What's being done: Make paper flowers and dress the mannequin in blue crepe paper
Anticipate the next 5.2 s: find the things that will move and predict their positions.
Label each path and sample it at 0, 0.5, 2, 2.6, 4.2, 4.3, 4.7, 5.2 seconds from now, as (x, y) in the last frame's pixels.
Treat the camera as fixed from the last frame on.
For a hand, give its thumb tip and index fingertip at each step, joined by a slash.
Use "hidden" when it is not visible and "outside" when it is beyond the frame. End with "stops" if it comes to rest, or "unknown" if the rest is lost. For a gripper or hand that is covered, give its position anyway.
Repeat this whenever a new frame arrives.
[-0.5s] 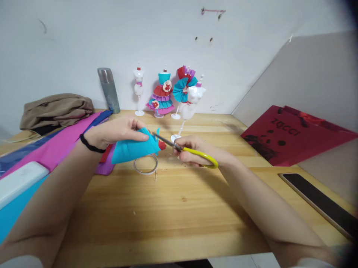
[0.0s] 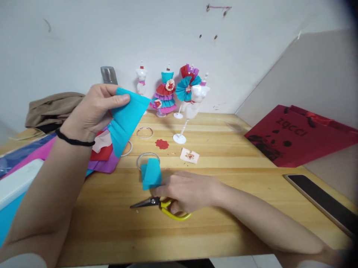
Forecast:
large blue crepe paper sheet: (126, 119) (148, 126) (176, 134) (178, 125) (172, 127) (166, 121) (139, 93) (133, 87)
small white mannequin with purple collar: (194, 108) (194, 108) (194, 108) (194, 108) (194, 108) (194, 108) (194, 111) (178, 121)
right hand: (172, 209)/(159, 201) (158, 166)/(154, 136) (188, 121)/(183, 121) (193, 98)/(180, 101) (185, 119)/(196, 129) (188, 122)/(197, 128) (179, 127)/(182, 131) (165, 139)/(169, 145)

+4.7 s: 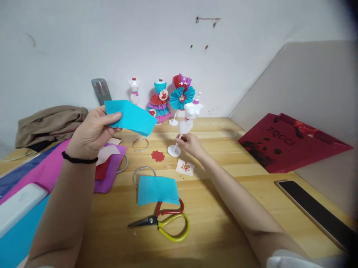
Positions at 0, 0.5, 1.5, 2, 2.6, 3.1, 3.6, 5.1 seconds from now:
large blue crepe paper sheet: (130, 118) (124, 115) (103, 108) (103, 109) (144, 149) (183, 194) (173, 147) (183, 187)
small white mannequin with purple collar: (187, 124) (170, 138) (167, 138) (162, 145) (165, 145) stops
right hand: (174, 139)/(177, 144) (160, 154)/(165, 159) (163, 154)/(166, 159) (155, 160)/(161, 164) (173, 149)/(175, 151) (271, 179)/(193, 156) (193, 143)/(199, 141) (228, 170)/(233, 184)

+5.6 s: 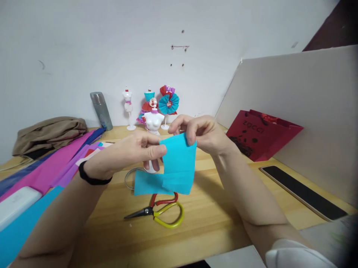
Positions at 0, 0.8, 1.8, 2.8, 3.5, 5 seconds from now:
large blue crepe paper sheet: (179, 162) (150, 126) (158, 136) (151, 139) (157, 139) (155, 139)
left hand: (173, 154)/(167, 164) (141, 110)/(141, 110) (140, 142)/(147, 119) (135, 122)/(129, 127) (139, 127)/(136, 126) (133, 124)/(132, 123)
right hand: (187, 142)/(192, 146) (174, 150)/(160, 120) (176, 130)/(167, 122) (197, 146)/(169, 123) (177, 126)/(179, 123) (191, 110)/(179, 123)

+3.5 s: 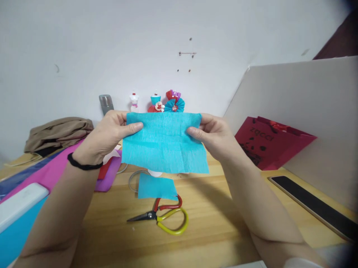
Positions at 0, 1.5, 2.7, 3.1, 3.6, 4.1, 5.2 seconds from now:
large blue crepe paper sheet: (164, 142) (163, 142) (160, 140) (161, 138) (159, 138) (160, 133) (160, 130)
left hand: (148, 130)/(145, 129) (142, 127)/(141, 125) (143, 129)/(140, 125) (143, 123)/(142, 122) (140, 126)/(143, 121) (136, 125)/(136, 125) (141, 118)/(139, 121)
right hand: (186, 131)/(187, 128) (200, 115)/(186, 127) (180, 125)/(184, 131) (180, 123)/(186, 130) (180, 127)/(185, 128) (178, 126)/(185, 128) (179, 118)/(184, 127)

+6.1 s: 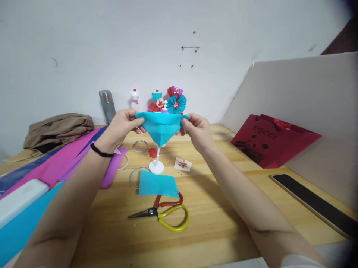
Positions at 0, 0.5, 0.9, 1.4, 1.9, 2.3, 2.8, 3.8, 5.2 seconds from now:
small white mannequin with purple collar: (158, 156) (158, 156) (158, 156) (158, 156) (158, 156) (158, 156) (158, 156) (161, 149) (163, 148)
left hand: (148, 121)/(146, 122) (145, 119)/(142, 120) (145, 124)/(144, 121) (146, 122)/(140, 121) (144, 126)/(139, 124) (143, 121)/(141, 120) (145, 119)/(143, 120) (154, 118)/(151, 121) (165, 125)/(160, 124)
right hand: (178, 120)/(183, 123) (179, 116)/(184, 121) (182, 117)/(181, 122) (183, 119)/(183, 121) (184, 119)/(184, 123) (183, 120)/(183, 123) (181, 117)/(180, 120) (171, 116)/(172, 123) (171, 122)/(173, 126)

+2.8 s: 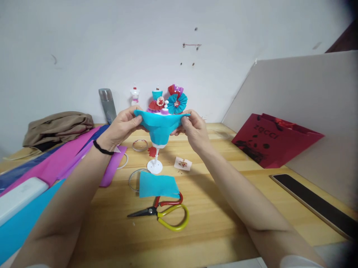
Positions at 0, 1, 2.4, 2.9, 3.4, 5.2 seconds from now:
large blue crepe paper sheet: (161, 127) (163, 128) (166, 129) (169, 127) (167, 125) (162, 126)
small white mannequin with purple collar: (159, 147) (160, 147) (163, 146) (166, 146) (164, 145) (158, 142)
left hand: (145, 117)/(143, 118) (154, 116)/(151, 120) (165, 123)/(160, 123) (163, 128)/(158, 111) (161, 125)/(153, 119) unknown
right hand: (182, 115)/(181, 119) (171, 114)/(172, 121) (172, 120)/(174, 124) (173, 117)/(175, 123) (176, 121)/(176, 122) (162, 130)/(162, 129)

